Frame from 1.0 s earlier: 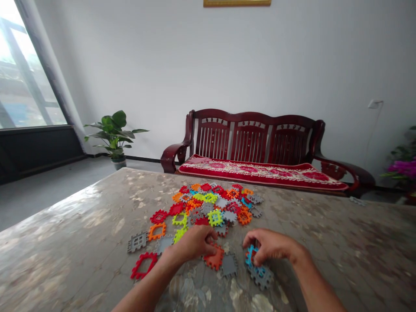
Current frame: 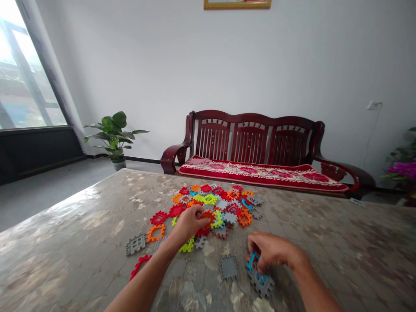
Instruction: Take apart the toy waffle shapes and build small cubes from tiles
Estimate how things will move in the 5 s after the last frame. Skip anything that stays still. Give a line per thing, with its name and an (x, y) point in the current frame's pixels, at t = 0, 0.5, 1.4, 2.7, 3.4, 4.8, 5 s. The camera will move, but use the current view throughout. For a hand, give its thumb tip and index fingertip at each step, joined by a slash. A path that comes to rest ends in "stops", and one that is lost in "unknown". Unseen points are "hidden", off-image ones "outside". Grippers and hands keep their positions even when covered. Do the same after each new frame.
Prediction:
solid orange tile: (207, 225) (202, 197) stops
bunch of blue and gray tiles: (259, 272) (259, 271) (245, 201) (249, 202) stops
solid gray tile: (228, 266) (228, 266) (230, 264) (222, 204) stops
lime green window tile: (187, 244) (187, 244) (187, 244) (183, 239) (182, 234) (180, 204) (183, 194)
left hand: (208, 221)/(205, 220) (202, 209)/(202, 208) (225, 281)/(228, 253) (183, 257)/(183, 225) (177, 247)/(181, 229) (178, 212)/(177, 203) (186, 200)/(182, 191)
right hand: (263, 276)/(253, 256) (263, 271)/(252, 255) (246, 203)/(247, 198) (254, 214)/(254, 211) (253, 214)/(252, 211) stops

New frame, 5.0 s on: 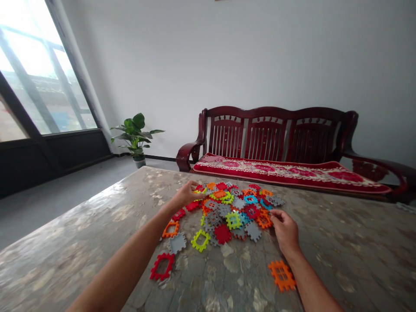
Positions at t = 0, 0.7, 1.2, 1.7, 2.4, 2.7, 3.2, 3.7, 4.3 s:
orange frame tile: (171, 229) (171, 229) (174, 227) (180, 225) (216, 192) (224, 203) stops
red patterned tile: (179, 214) (177, 213) (177, 212) (181, 213) (211, 190) hidden hidden hidden hidden
red frame tile: (162, 266) (162, 266) (162, 266) (162, 266) (162, 266) (162, 266) (167, 264) (175, 240) (157, 232)
solid light gray tile: (178, 243) (178, 243) (178, 243) (178, 243) (178, 243) (178, 243) (179, 243) (189, 225) (189, 225)
left hand: (203, 198)/(198, 188) (169, 228)/(175, 217) (171, 224)/(176, 218) (177, 222)/(177, 217) (214, 194)/(212, 188) (203, 214)/(203, 209) (161, 279)/(182, 246) (169, 248)/(179, 234) (153, 243)/(160, 227)

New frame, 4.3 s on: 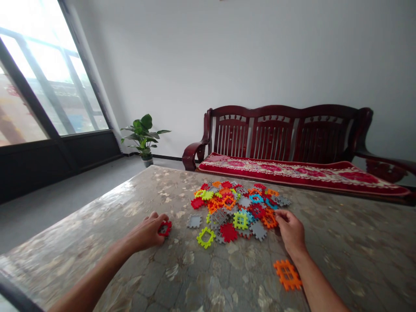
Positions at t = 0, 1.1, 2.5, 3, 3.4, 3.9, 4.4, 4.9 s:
red frame tile: (164, 228) (204, 226) (217, 193) stops
gray window tile: (163, 230) (204, 227) hidden (214, 195) stops
solid red tile: (229, 232) (229, 232) (229, 232) (229, 232) (229, 232) (236, 245) stops
bunch of gray lattice tiles: hidden hidden (218, 231) (218, 231) (218, 231) (225, 237) (223, 240) (223, 242)
left hand: (161, 238)/(168, 224) (199, 238)/(204, 224) (220, 204)/(215, 197) (216, 217)/(213, 210) (219, 219)/(216, 212) (225, 236)/(225, 225) (225, 244)/(225, 232) (216, 260)/(225, 234)

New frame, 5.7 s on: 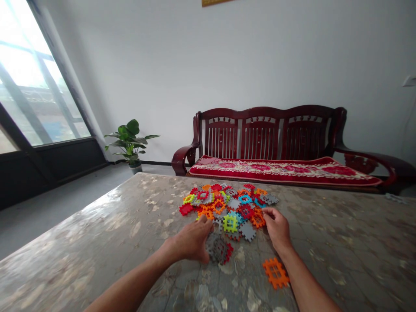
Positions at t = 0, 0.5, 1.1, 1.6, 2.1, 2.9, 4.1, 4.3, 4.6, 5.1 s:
pile of colorful waffle tiles: (228, 211) (228, 211) (228, 211) (228, 211) (228, 211) (228, 211) (228, 211) (228, 211) (228, 211) (220, 199)
solid red tile: (226, 252) (226, 252) (226, 252) (225, 252) (229, 224) (222, 199) stops
bunch of gray lattice tiles: (218, 249) (216, 248) (219, 246) (220, 250) (218, 222) (217, 211) stops
orange window tile: (276, 273) (276, 273) (276, 273) (276, 273) (276, 273) (277, 274) (248, 212) (241, 213) (241, 213) (243, 216)
left hand: (204, 262)/(213, 235) (221, 221)/(223, 203) (221, 257)/(223, 237) (220, 266)/(220, 242) (222, 232)/(220, 222) (282, 280)/(275, 261) (248, 219)/(250, 206) (228, 199)/(228, 189) (196, 183)/(197, 178) (198, 182)/(201, 179)
right hand: (264, 213)/(262, 211) (264, 213)/(261, 211) (264, 213)/(261, 211) (264, 213)/(261, 211) (264, 213)/(261, 210) (265, 213)/(262, 210) (265, 213)/(262, 210) (266, 213)/(263, 211) (267, 211)/(264, 208) (259, 189)/(260, 183)

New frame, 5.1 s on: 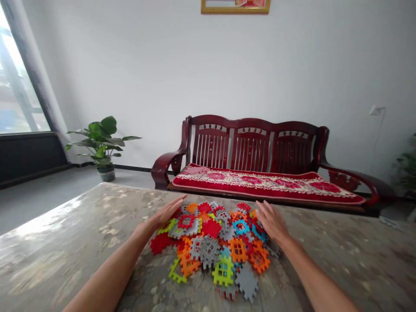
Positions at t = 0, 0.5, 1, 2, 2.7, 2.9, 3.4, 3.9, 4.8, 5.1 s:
pile of colorful waffle tiles: (213, 242) (217, 242) (229, 253) (258, 275) (264, 283) (263, 279) (259, 284) (272, 311) (270, 294) (274, 296)
red frame tile: (187, 222) (189, 227) (203, 235) (220, 244) (219, 244) (221, 243) stops
lime green frame tile: (178, 270) (174, 280) (177, 287) (194, 298) (196, 300) (197, 299) (197, 301) (197, 307) (197, 303) (196, 303)
solid red tile: (211, 229) (211, 235) (224, 250) (245, 267) (246, 269) (247, 267) (248, 268) (252, 273) (250, 271) (251, 270)
bunch of gray lattice tiles: (205, 250) (205, 258) (217, 282) outside outside outside outside outside outside outside
orange window tile: (238, 250) (240, 255) (256, 273) (279, 294) (286, 306) (287, 305) (289, 305) (293, 311) hidden hidden
left hand: (182, 201)/(186, 196) (195, 210)/(198, 204) (211, 215)/(214, 208) (213, 214)/(213, 208) (199, 231)/(202, 227) (198, 231)/(201, 229) (198, 231)/(201, 229) (205, 264)/(206, 255) outside outside
right hand: (256, 211)/(256, 203) (245, 214)/(241, 209) (252, 219)/(248, 214) (287, 231)/(278, 228) (296, 240)/(284, 230) (313, 239)/(296, 233) (306, 245)/(300, 239) (293, 298)/(288, 266) outside/(265, 295) outside/(266, 290)

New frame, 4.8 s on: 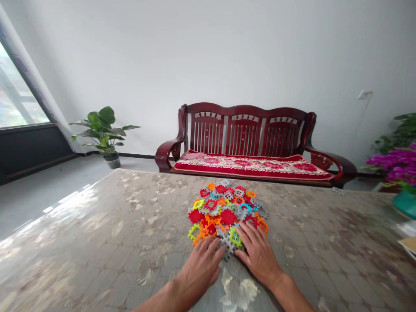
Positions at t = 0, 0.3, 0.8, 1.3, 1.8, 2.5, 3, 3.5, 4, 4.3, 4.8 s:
left hand: (221, 272)/(227, 250) (217, 255)/(225, 248) (206, 237)/(211, 236) (205, 285)/(214, 250) (200, 254)/(208, 246) (210, 214)/(212, 204) (200, 258)/(210, 234) (202, 244)/(210, 239) (209, 216)/(215, 215) (212, 199)/(211, 192) (194, 252)/(201, 221)
right hand: (237, 249)/(234, 228) (241, 238)/(235, 226) (238, 245)/(236, 221) (239, 239)/(232, 219) (233, 215)/(233, 205) (239, 198)/(239, 194) (228, 246)/(231, 236) (226, 249)/(226, 241) (219, 222)/(218, 212) (216, 200)/(216, 192) (249, 238)/(253, 211)

